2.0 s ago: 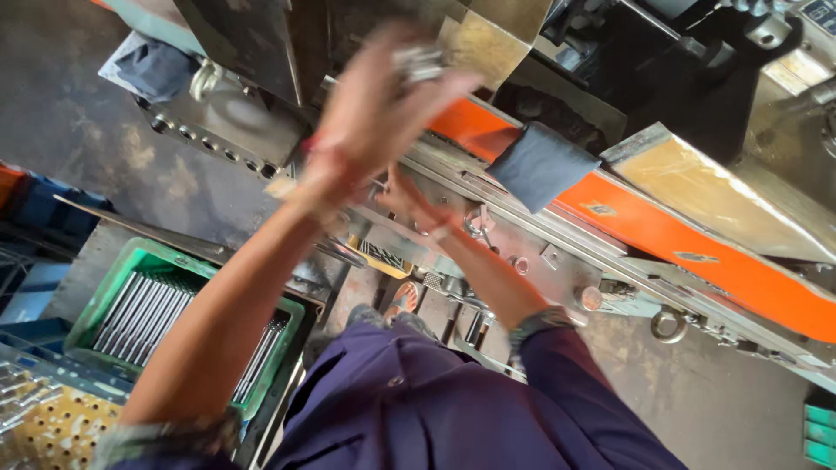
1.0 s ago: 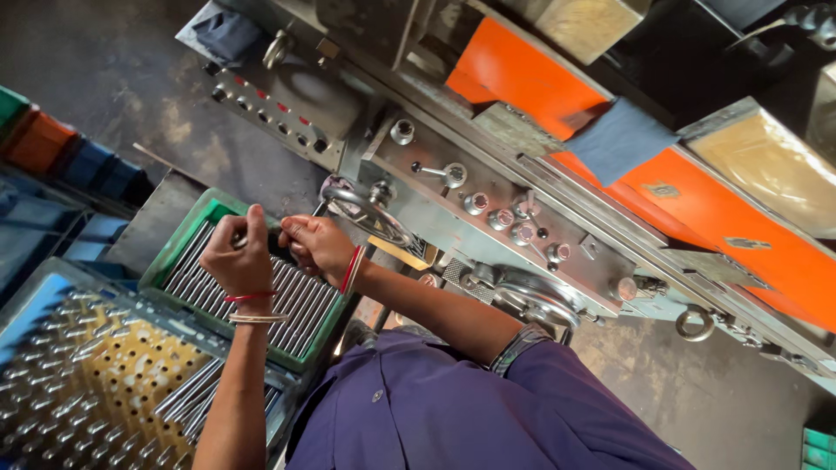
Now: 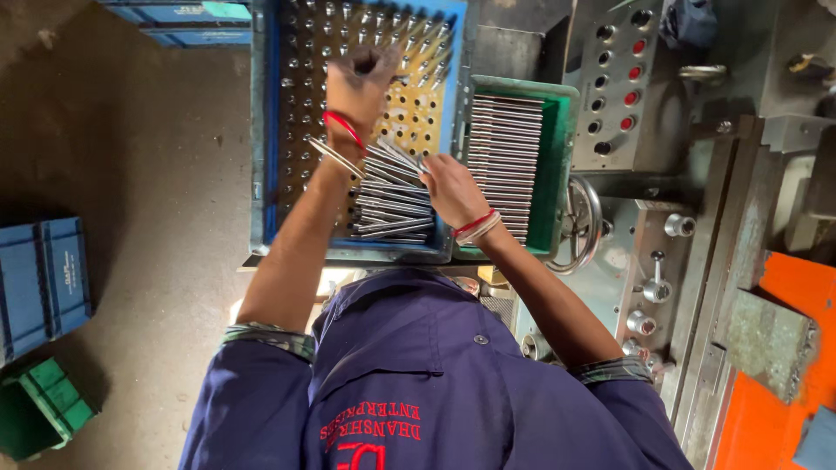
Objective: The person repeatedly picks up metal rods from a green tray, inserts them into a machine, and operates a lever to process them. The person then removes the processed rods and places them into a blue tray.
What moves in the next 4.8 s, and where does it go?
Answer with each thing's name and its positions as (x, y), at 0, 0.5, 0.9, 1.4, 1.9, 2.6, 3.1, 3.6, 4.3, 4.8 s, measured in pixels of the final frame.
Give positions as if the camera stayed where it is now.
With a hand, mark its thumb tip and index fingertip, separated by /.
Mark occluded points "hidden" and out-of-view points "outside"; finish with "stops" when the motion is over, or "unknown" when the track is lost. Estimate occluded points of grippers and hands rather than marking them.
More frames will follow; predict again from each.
steel rod: (367, 65) (392, 62) (409, 60) (429, 58) (426, 69) hidden hidden hidden hidden hidden
steel rod: (404, 157) (408, 162) (475, 179) (517, 193) (507, 151) (520, 210) (533, 193) (543, 207) (558, 229) hidden
metal driving clamp: (367, 61) hidden hidden hidden (471, 112) (536, 166) (536, 192) (553, 212) (560, 229) (553, 191)
hex key: hidden hidden hidden hidden (536, 171) (545, 209) (553, 238) (543, 254) (549, 277) (549, 275)
left hand: (399, 59)/(395, 80) (419, 80)/(414, 68) (436, 55)/(424, 56) (452, 68)/(430, 64) (484, 89)/(465, 122) (536, 151)/(542, 167) (573, 203)/(556, 215) (583, 230)/(568, 232) (589, 222)/(576, 228) (580, 209)/(555, 218)
right hand: (423, 172)/(424, 163) (426, 191)/(419, 181) (470, 186)/(472, 176) (504, 190)/(511, 182) (525, 186)/(523, 197) (518, 244)/(530, 246) (554, 266)/(558, 258) (539, 265)/(551, 288) (545, 292)/(545, 314) (551, 283)/(541, 280)

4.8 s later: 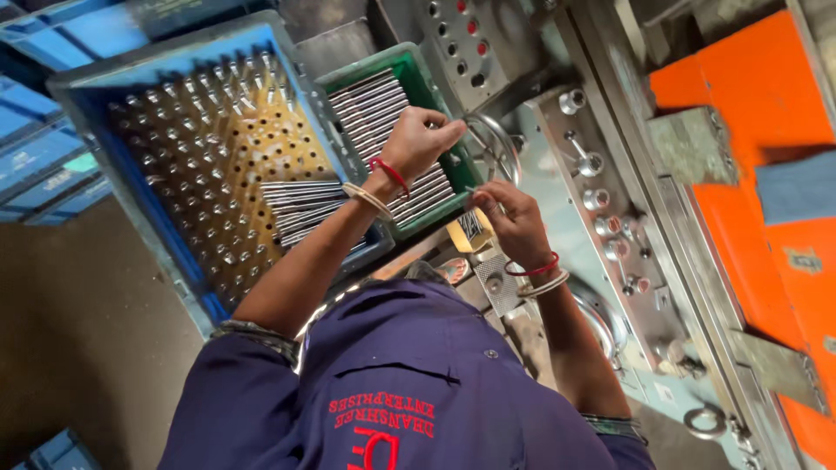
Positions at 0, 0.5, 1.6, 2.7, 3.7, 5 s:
steel rod: hidden hidden (465, 165) outside outside outside
metal driving clamp: (432, 124) (455, 144) (481, 117) hidden hidden outside
left hand: (462, 124)/(451, 145) (487, 145)/(474, 163) (485, 96)/(482, 112) outside outside outside
right hand: (478, 197)/(470, 200) (483, 200)/(481, 189) (580, 213)/(572, 242) outside outside unknown

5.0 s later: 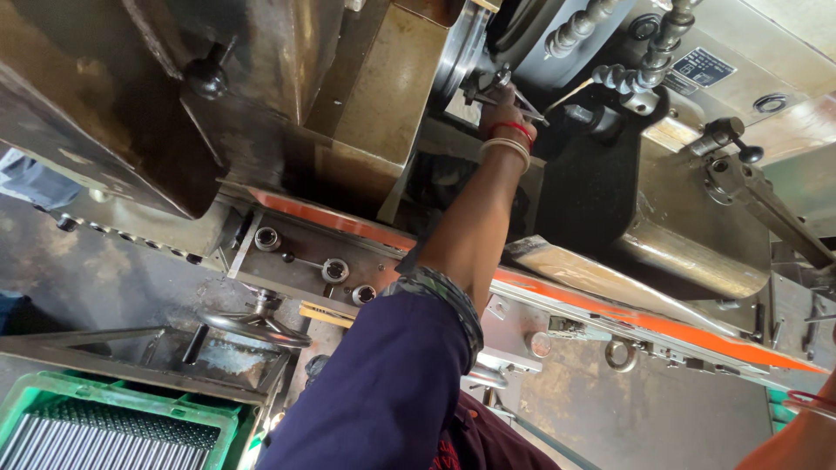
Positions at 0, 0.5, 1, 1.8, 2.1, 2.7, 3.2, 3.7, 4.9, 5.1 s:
steel rod: (525, 104) (535, 94) (546, 100) (546, 100) hidden hidden hidden hidden hidden hidden
steel rod: (509, 108) (513, 105) (563, 146) (65, 327) (22, 396) outside hidden hidden hidden hidden
metal driving clamp: (472, 94) (475, 100) (541, 121) (47, 335) (3, 408) outside hidden hidden outside outside
hex key: hidden hidden hidden hidden (55, 386) hidden hidden hidden hidden outside
long steel tailstock lever: hidden (771, 226) (753, 213) hidden hidden hidden hidden hidden hidden hidden
left hand: (504, 70)/(502, 77) (504, 68)/(498, 64) (582, 110)/(578, 86) (70, 301)/(93, 306) (24, 358)/(62, 375) outside outside outside outside outside

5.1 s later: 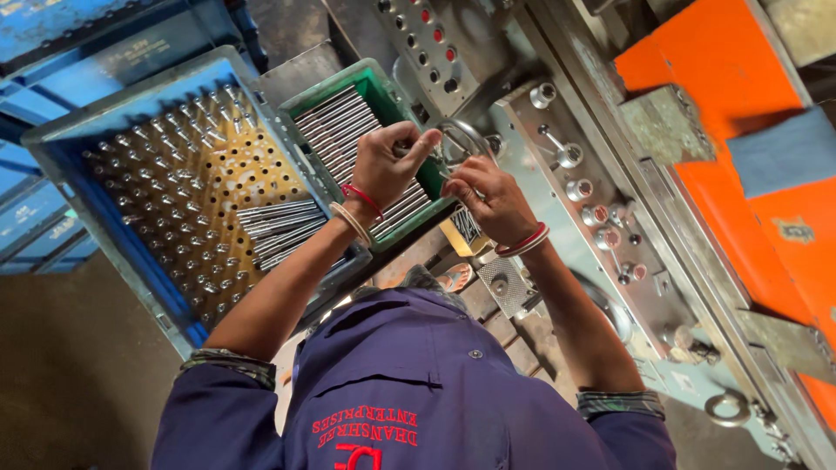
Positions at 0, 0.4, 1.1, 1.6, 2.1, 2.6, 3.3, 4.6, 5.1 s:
steel rod: (400, 149) (384, 225) (378, 236) (377, 231) (428, 181) (371, 186) outside hidden hidden
metal driving clamp: (401, 148) (413, 161) (416, 165) (422, 164) (431, 180) (380, 117) hidden hidden hidden
hex key: (441, 163) (443, 179) (449, 177) (449, 204) (449, 221) (510, 219) hidden hidden hidden
left hand: (435, 135)/(423, 151) (441, 154)/(438, 175) (446, 161)/(438, 186) (450, 158)/(436, 187) (466, 178)/(451, 191) (379, 109)/(381, 118) (652, 8)/(645, 15) outside outside
right hand: (448, 186)/(449, 190) (455, 193)/(454, 182) (456, 199)/(451, 201) (454, 221)/(449, 204) (446, 242)/(482, 252) (497, 219)/(524, 241) (726, 376)/(744, 379) outside outside

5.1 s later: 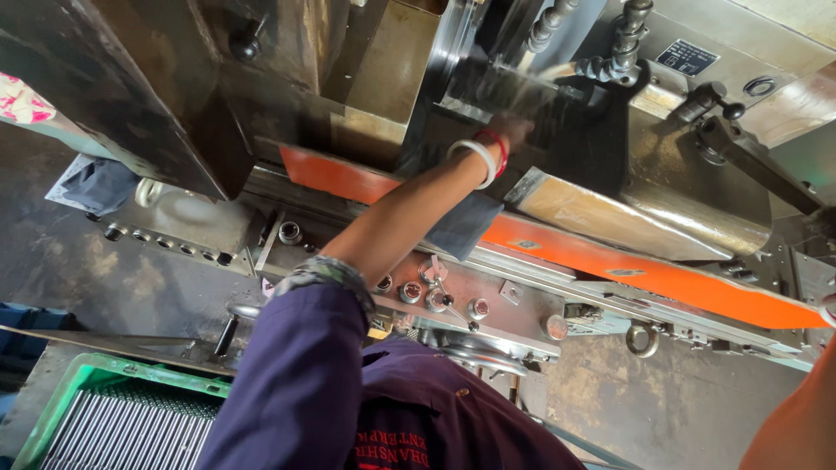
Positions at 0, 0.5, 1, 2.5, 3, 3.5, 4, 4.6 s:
steel rod: (538, 81) (538, 79) (537, 80) (518, 102) (501, 93) (512, 84) (539, 107) (206, 156)
steel rod: hidden (534, 132) (534, 131) (540, 120) (518, 89) (534, 74) (533, 73) hidden
metal driving clamp: hidden (502, 67) (502, 67) (486, 92) (471, 78) (477, 87) (502, 98) (192, 153)
left hand: (546, 111)/(540, 124) (538, 44)/(542, 66) (526, 37)/(531, 59) (518, 54)/(522, 68) (498, 55)/(502, 68) (498, 50)/(497, 48) (537, 63)/(539, 53) (210, 160)/(200, 151)
right hand: (797, 243)/(802, 234) (803, 239)/(809, 230) (808, 242)/(817, 231) (808, 249)/(825, 236) (819, 245)/outside (813, 258)/(832, 243) (816, 269)/outside (293, 278)/(285, 236)

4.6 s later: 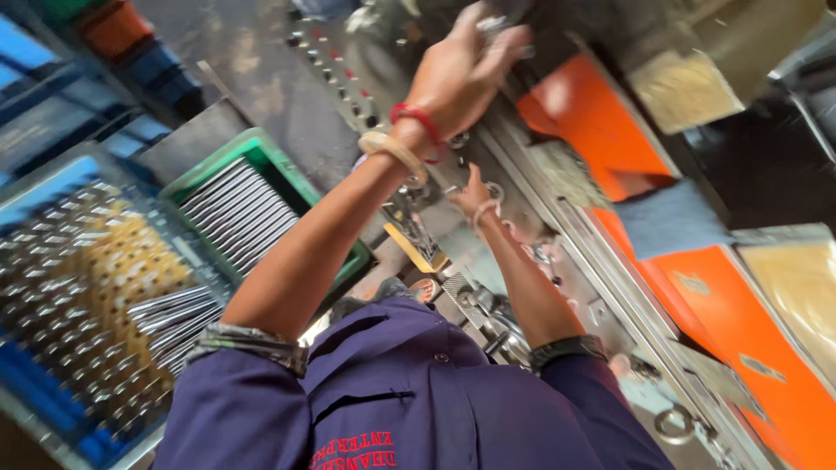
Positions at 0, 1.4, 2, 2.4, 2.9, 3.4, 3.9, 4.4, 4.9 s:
steel rod: (503, 37) (50, 244) hidden hidden hidden hidden hidden hidden hidden
steel rod: hidden (137, 269) (157, 315) (203, 306) (175, 255) (256, 260) (246, 258) (258, 271) (269, 283)
metal driving clamp: (492, 26) (58, 238) (83, 242) (99, 245) (120, 248) (240, 248) (250, 253) (260, 256) (265, 211)
hex key: hidden hidden hidden hidden (199, 238) (275, 260) (299, 286) (282, 291) hidden
left hand: (513, 43)/(493, 28) (49, 206)/(86, 219) (58, 224)/(45, 220) (60, 223)/(62, 220) (128, 250)/(140, 255) (233, 224)/(246, 235) (274, 240)/(275, 248) (283, 255)/(287, 273) (259, 193)/(274, 201)
right hand: (442, 184)/(457, 143) (154, 276)/(156, 274) (181, 319)/(172, 318) (210, 311)/(203, 304) (205, 263)/(212, 248) (272, 275)/(291, 276) (299, 296)/(304, 296) (295, 307)/(304, 305) (313, 262)/(333, 292)

